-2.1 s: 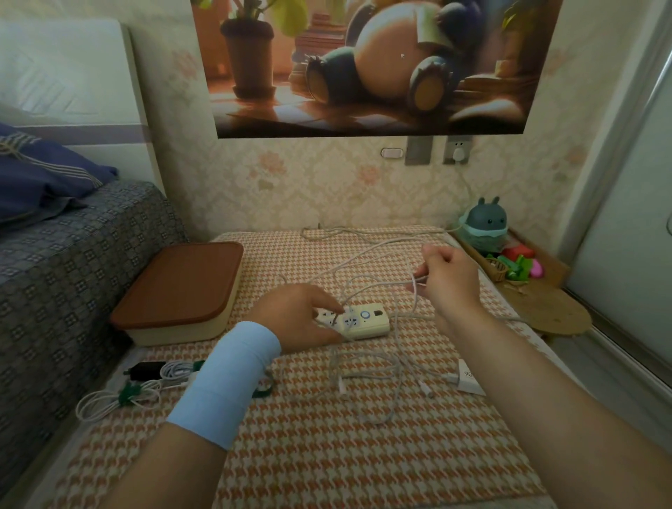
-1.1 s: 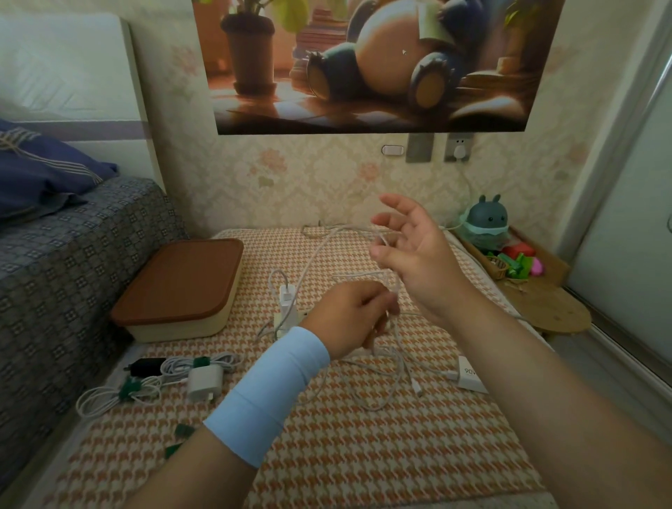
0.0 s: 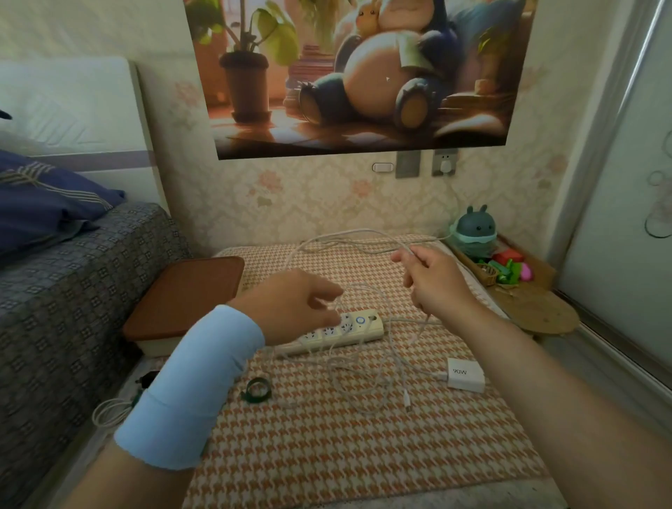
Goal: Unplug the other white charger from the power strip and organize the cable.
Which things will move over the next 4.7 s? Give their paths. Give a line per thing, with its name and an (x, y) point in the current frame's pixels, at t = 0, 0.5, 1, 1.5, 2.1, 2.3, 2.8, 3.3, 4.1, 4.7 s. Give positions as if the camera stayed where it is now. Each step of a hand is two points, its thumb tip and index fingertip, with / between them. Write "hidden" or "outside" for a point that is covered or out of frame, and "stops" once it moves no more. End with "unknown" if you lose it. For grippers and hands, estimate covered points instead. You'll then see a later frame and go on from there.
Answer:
white 90W charger with cable: (464, 375) (466, 376) (399, 353) (403, 311) (339, 261) (293, 203) (280, 231) (266, 230) (237, 205) (295, 328)
left hand: (344, 314)/(347, 290) (327, 307)/(326, 321) (360, 284)/(359, 292) (330, 285)/(316, 237) (315, 239)/(316, 209) (266, 214)/(263, 219) (242, 235)/(247, 272) (213, 221)/(203, 243) (146, 131)/(121, 149) (185, 139)/(175, 162)
right hand: (404, 249)/(390, 259) (399, 293)/(391, 291) (414, 377)/(432, 375) (387, 254)/(375, 263) (325, 193)/(307, 200) (330, 201)/(319, 207) (324, 229)/(323, 241) (321, 240)/(320, 253) (322, 238)/(315, 255) (271, 246)/(258, 266)

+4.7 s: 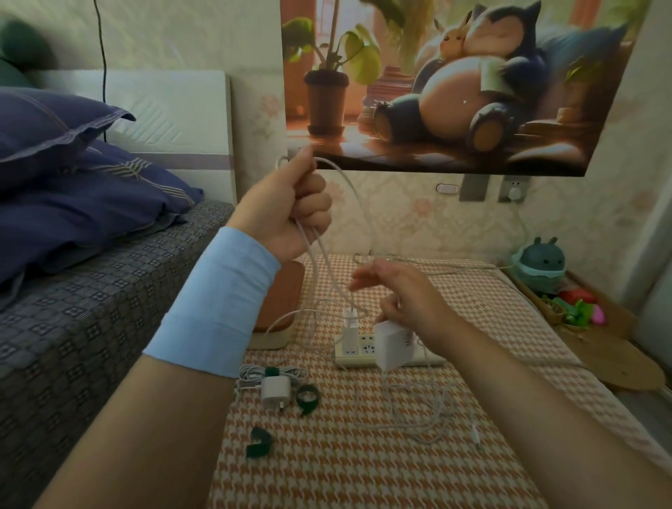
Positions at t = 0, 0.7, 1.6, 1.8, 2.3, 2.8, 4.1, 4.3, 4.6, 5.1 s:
white 90W charger with cable: (393, 344) (418, 403) (525, 415) (527, 406) (479, 424) (455, 420) (495, 400) (480, 398) (523, 452) (490, 418)
left hand: (314, 153)/(308, 174) (288, 161)/(293, 170) (354, 245)/(339, 181) (421, 260)/(428, 238) (443, 337)/(429, 339) (402, 324)/(395, 330) (461, 380)/(445, 403) (441, 319)/(430, 345) (390, 277)/(387, 297) (408, 289)/(406, 316)
right hand: (372, 260)/(352, 278) (346, 343)/(364, 370) (462, 292)/(476, 324) (470, 297)/(479, 328) (455, 334)/(444, 357) (443, 326)/(437, 345) (447, 333)/(443, 352) (458, 308)/(439, 350) (450, 402)/(459, 406) (425, 347)/(431, 347)

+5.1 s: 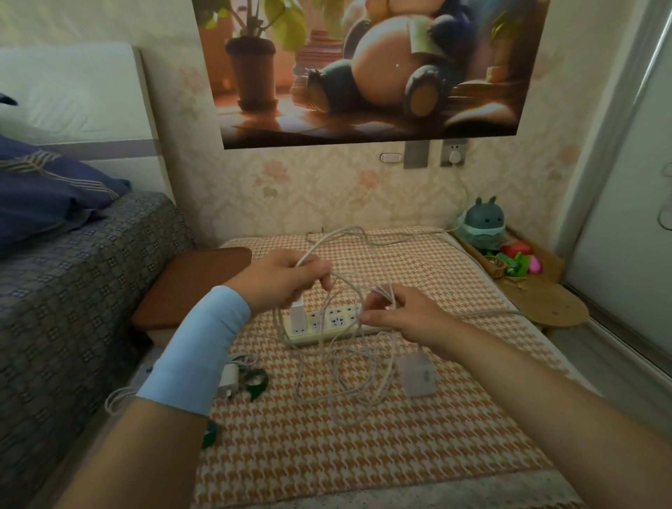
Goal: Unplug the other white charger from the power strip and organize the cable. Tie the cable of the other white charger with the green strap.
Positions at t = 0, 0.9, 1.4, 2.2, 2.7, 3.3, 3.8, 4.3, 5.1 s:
white 90W charger with cable: (416, 374) (440, 395) (408, 388) (401, 388) (401, 382) (368, 411) (327, 422) (301, 449) (315, 418)
left hand: (330, 261)/(330, 288) (245, 259)/(235, 294) (371, 337)/(383, 307) (336, 323)/(304, 323) (303, 275)/(318, 284) (273, 250)/(273, 278) (239, 284)/(237, 311) (207, 296)/(197, 306) (247, 379)/(230, 390)
right hand: (356, 315)/(364, 315) (377, 342)/(394, 355) (352, 324)/(376, 340) (373, 317)/(372, 340) (362, 317)/(359, 333) (266, 395)/(286, 373) (259, 395)/(266, 415) (227, 408)/(224, 421) (252, 386)/(263, 389)

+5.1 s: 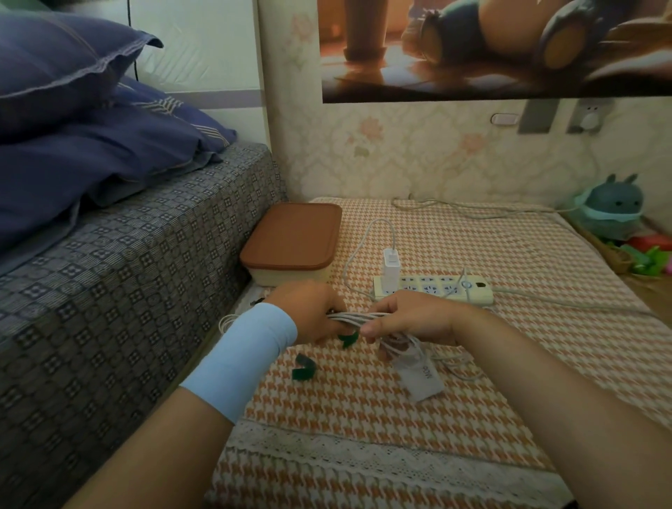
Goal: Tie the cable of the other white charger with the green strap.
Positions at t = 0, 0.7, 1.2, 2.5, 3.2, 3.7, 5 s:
white 90W charger with cable: (419, 376) (414, 375) (413, 367) (380, 370) (361, 379) (344, 371) (298, 380)
left hand: (352, 325)/(335, 332) (348, 322)/(342, 326) (343, 322)/(344, 330) (370, 294)/(358, 299) (376, 324)/(374, 328) (393, 341)/(376, 322) (317, 339)/(298, 331)
right hand: (360, 332)/(364, 338) (348, 332)/(353, 334) (369, 294)/(374, 313) (345, 324)/(348, 347) (369, 268)/(367, 279) (356, 274)/(365, 297) (295, 277)/(305, 297)

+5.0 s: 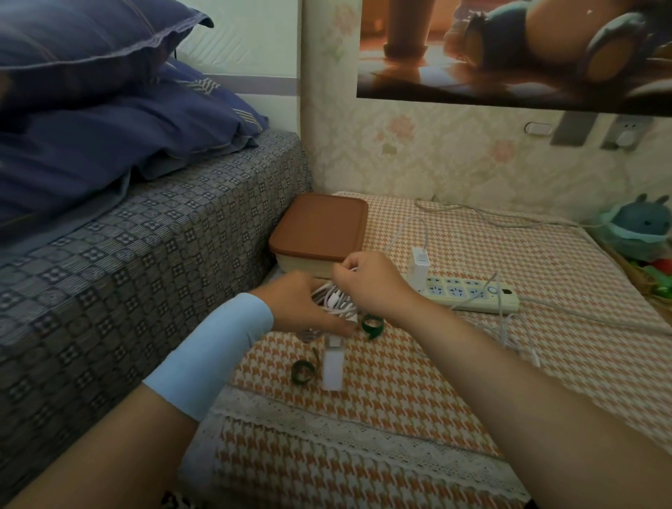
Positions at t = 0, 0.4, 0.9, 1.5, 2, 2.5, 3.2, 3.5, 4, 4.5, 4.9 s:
white 90W charger with cable: (333, 366) (339, 349) (347, 338) (383, 346) (410, 334) (416, 341) (397, 355) (401, 357) (436, 295) (393, 354) (390, 346)
green strap: (372, 325) (372, 325) (373, 329) (427, 278) (427, 285) (428, 293) (446, 265) hidden hidden hidden (412, 270)
left hand: (356, 327)/(336, 318) (362, 313)/(356, 307) (355, 280)/(343, 305) (399, 289)/(394, 292) (417, 277)/(417, 277) (418, 277)/(419, 286) (418, 301)/(426, 286) (449, 325)/(450, 304) (452, 311)/(436, 272) (429, 294)/(430, 291) (413, 284)/(415, 285)
right hand: (333, 266)/(343, 286) (322, 242)/(338, 262) (385, 335)/(375, 328) (426, 277)/(429, 287) (428, 281)/(426, 288) (440, 264)/(441, 261) (435, 248)/(423, 260) (427, 273)/(429, 290) (430, 271)/(437, 290) (430, 253)/(431, 288) (424, 270)/(416, 265)

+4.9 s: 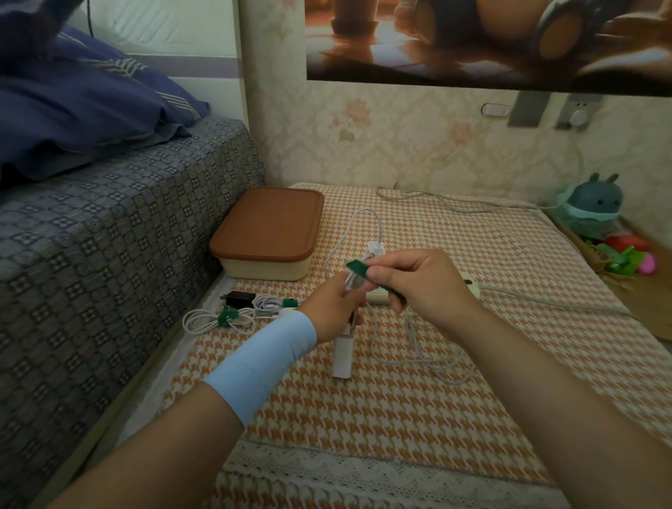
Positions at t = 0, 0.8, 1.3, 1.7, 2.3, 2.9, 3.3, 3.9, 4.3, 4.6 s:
white 90W charger with cable: (342, 356) (349, 359) (363, 346) (354, 368) (356, 370) (359, 364) (356, 365) (352, 383) (364, 379) (354, 381)
green strap: (361, 270) (358, 289) (358, 282) (368, 306) (388, 320) (383, 306) (376, 303) (393, 321) (382, 309) (357, 312)
left hand: (364, 285)/(367, 285) (342, 275)/(362, 293) (335, 270)/(360, 281) (358, 284)/(375, 296) (395, 310)/(396, 302) (382, 290)/(382, 304) (368, 279)/(367, 305) (386, 287)/(381, 309) (373, 295)/(363, 326) (347, 295)/(346, 317)
right hand: (371, 270)/(362, 266) (371, 304)/(377, 296) (380, 291)/(382, 297) (381, 312)/(372, 312) (387, 292)/(382, 304) (387, 277)/(382, 275) (380, 276)/(375, 279) (400, 300)/(407, 308) (378, 281)/(384, 291) (359, 304)/(358, 310)

